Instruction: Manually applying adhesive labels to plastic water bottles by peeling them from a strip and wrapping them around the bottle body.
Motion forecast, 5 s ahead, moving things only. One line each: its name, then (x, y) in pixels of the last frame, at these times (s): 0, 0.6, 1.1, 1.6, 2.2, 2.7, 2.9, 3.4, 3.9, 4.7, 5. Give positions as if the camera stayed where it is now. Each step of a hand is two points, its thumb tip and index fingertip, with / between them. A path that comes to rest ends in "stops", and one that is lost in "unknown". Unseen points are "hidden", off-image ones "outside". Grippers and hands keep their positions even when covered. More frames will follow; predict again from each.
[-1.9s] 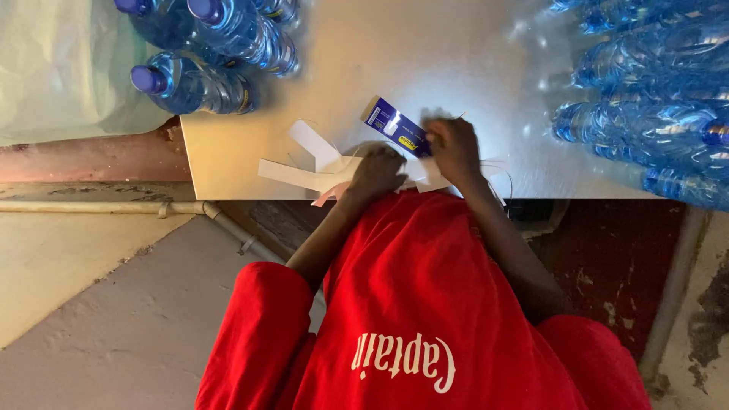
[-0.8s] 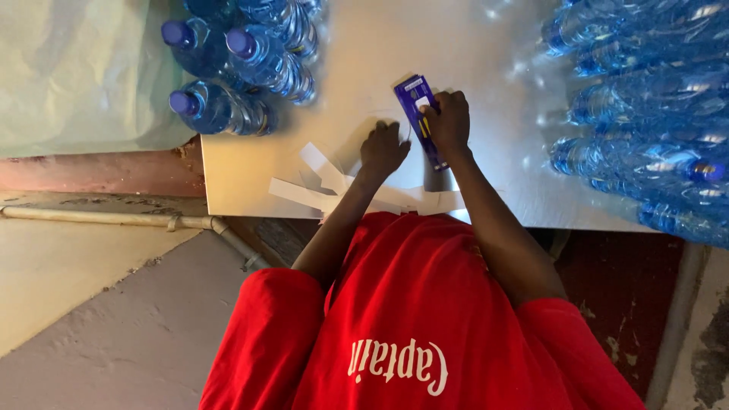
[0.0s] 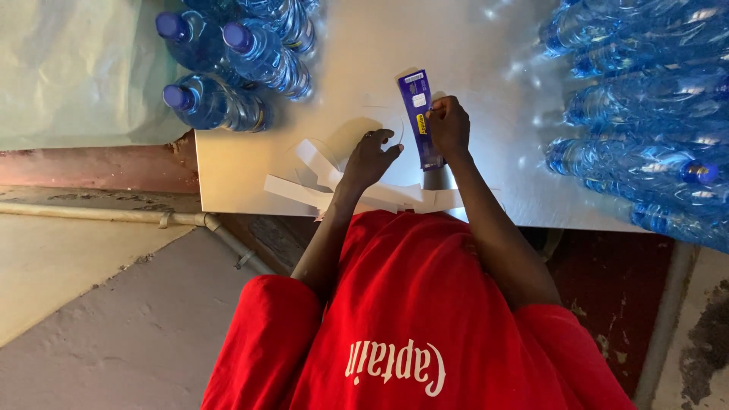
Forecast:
purple adhesive label: (424, 121) (438, 130) (447, 141) (458, 140) (532, 140) (457, 167) (419, 155) (341, 149) (329, 59) (603, 22) (576, 44)
left hand: (402, 145)/(392, 133) (429, 114)/(437, 108) (437, 129)/(419, 118) (469, 163)/(459, 127) (345, 161)/(341, 163) (461, 178)/(464, 165) (460, 180)/(457, 163) (274, 117)/(277, 128) (404, 137)/(378, 122) (525, 111)/(535, 56) (543, 18)/outside
right hand: (426, 112)/(433, 108) (432, 141)/(422, 132) (473, 135)/(470, 132) (463, 160)/(463, 150) (576, 142)/(574, 141) (476, 171)/(470, 163) (470, 191)/(456, 158) (440, 144)/(428, 143) (421, 170)/(422, 142) (605, 86)/(616, 83) (614, 98)/(620, 93)

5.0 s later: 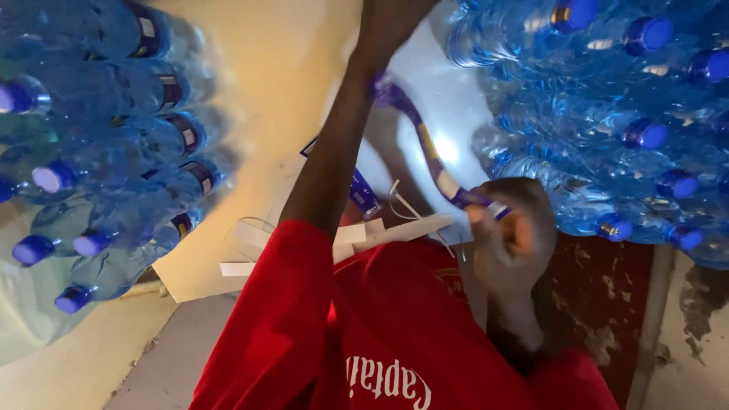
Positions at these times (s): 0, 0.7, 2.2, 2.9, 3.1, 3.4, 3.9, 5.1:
purple adhesive label: (428, 146) (371, 132) (404, 146) (401, 150) (395, 146) (390, 149) (379, 144) (327, 262)
blue plastic water bottle: hidden (392, 90) (411, 105) (409, 110) (405, 109) (393, 110) (392, 107) (305, 222)
left hand: (430, 45)/outside (402, 108)/(387, 96) (385, 139)/(376, 134) (378, 141)/(368, 142) (373, 134)/(373, 136) (385, 156)/(381, 155) (359, 130)/(359, 129) (357, 283)/(316, 199)
right hand: (477, 204)/(484, 194) (421, 144)/(421, 141) (450, 136)/(447, 141) (436, 136)/(431, 131) (428, 136)/(425, 131) (421, 118)/(410, 113) (409, 83)/(409, 84) (348, 254)/(321, 187)

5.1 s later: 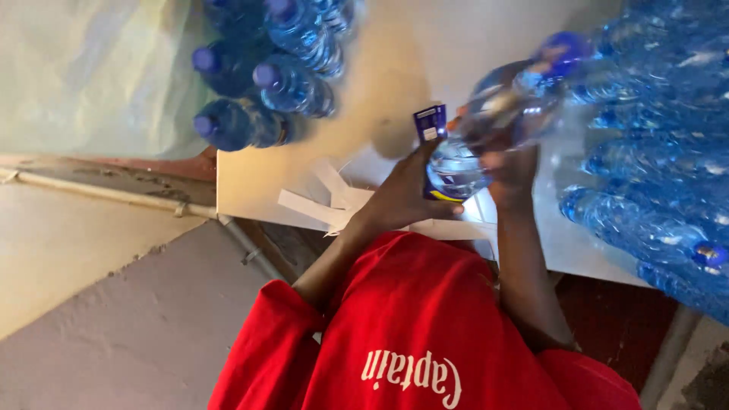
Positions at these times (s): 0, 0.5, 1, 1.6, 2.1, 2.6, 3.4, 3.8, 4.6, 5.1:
purple adhesive label: hidden hidden hidden (451, 153) (439, 158) (442, 174) (469, 186) (473, 179) (380, 148) (452, 178)
blue plastic water bottle: (503, 116) (295, 162) (281, 136) stops
left hand: (470, 218)/(451, 138) (331, 162)/(282, 141) (311, 148)/(266, 137) (339, 168)/(318, 163) (438, 141)/(455, 136) (440, 153)/(435, 143) (462, 189)/(469, 188) (447, 172)/(453, 174) (386, 146)/(380, 132) (459, 199)/(458, 180)
right hand: (494, 177)/(478, 120) (297, 184)/(297, 129) (416, 120)/(420, 104) (446, 130)/(446, 123) (448, 161)/(438, 152) (464, 174)/(459, 174) (481, 174)/(476, 177) (458, 193)/(481, 162) (432, 205)/(428, 165) (464, 193)/(461, 184)

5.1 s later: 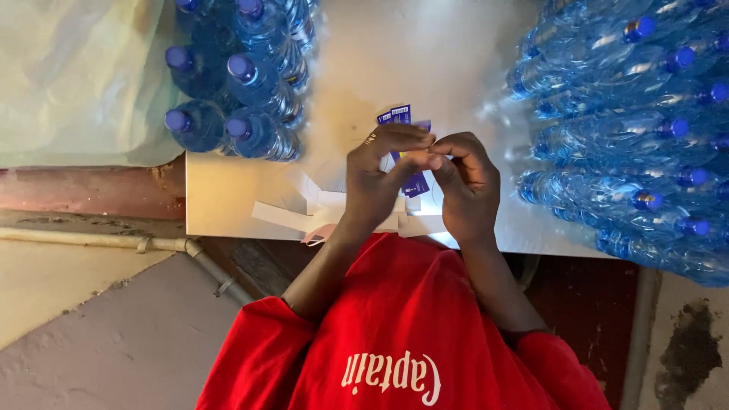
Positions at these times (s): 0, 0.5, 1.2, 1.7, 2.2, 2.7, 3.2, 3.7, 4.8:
purple adhesive label: (424, 142) (592, 154) (557, 137) (487, 108) (461, 149) (458, 150) (459, 148) (452, 149) (439, 146)
blue plastic water bottle: hidden hidden (573, 73) (468, 113) (474, 114) (474, 114) (474, 114) (472, 114) (459, 114)
left hand: (433, 158)/(429, 143) (340, 175)/(343, 183) (566, 94)/(562, 41) (479, 127)/(461, 117) (450, 126)/(445, 131) (450, 130)/(439, 132) (447, 133)/(436, 132) (436, 133)/(429, 135) (430, 153)/(417, 144)
right hand: (436, 155)/(432, 151) (674, 181)/(631, 166) (582, 175)/(582, 173) (529, 126)/(533, 122) (485, 162)/(489, 162) (492, 153)/(486, 159) (494, 145)/(488, 155) (480, 140)/(476, 144) (470, 88)/(469, 87)

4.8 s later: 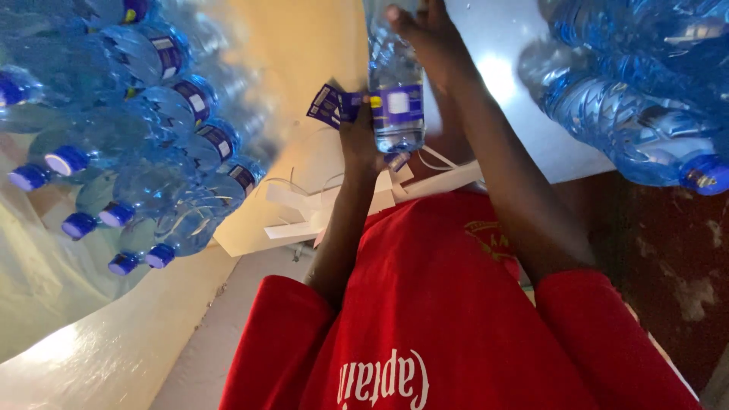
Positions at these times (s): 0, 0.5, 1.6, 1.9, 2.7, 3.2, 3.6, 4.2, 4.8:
purple adhesive label: (394, 106) (385, 151) (321, 206) hidden hidden hidden hidden hidden hidden
purple adhesive label: hidden hidden hidden hidden hidden (359, 145) (355, 166) (338, 260) (105, 286)
blue plastic water bottle: (395, 63) (392, 96) (289, 143) (230, 87) hidden hidden (143, 23) stops
left hand: (390, 114)/(377, 99) (348, 133)/(348, 122) (360, 198)/(289, 163) (276, 87)/(195, 78) outside/(135, 13) (260, 122)/(253, 104) (322, 165)/(332, 161) (317, 273)/(334, 259) (91, 309)/(99, 294)
right hand: (390, 22)/outside (450, 5)/(359, 35) (295, 201)/(277, 94) (232, 185)/(210, 98) (345, 123)/(358, 109) (349, 135)/(359, 130) (369, 164)/(356, 161) (344, 248)/(342, 226) (360, 193)/(358, 176)

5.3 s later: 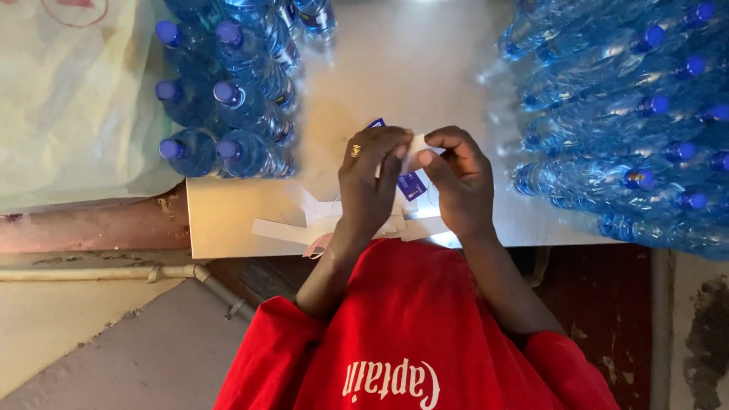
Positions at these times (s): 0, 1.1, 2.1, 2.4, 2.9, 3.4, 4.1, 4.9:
purple adhesive label: (415, 150) (680, 291) (485, 116) (454, 153) (459, 164) (454, 167) (448, 164) (437, 174)
blue plastic water bottle: (575, 182) (575, 182) (458, 127) (465, 131) (465, 131) (465, 131) (461, 133) (443, 142)
left hand: (401, 147)/(407, 138) (513, 217)/(514, 171) (453, 145)/(441, 122) (431, 152)/(426, 151) (447, 144)/(437, 144) (440, 147)/(433, 150) (432, 144)/(424, 146) (407, 171)/(421, 178)
right hand: (428, 157)/(428, 142) (646, 269)/(643, 244) (506, 141)/(515, 136) (488, 155)/(490, 149) (487, 170)/(488, 172) (487, 172)/(482, 177) (472, 162)/(470, 163) (466, 164)/(451, 148)

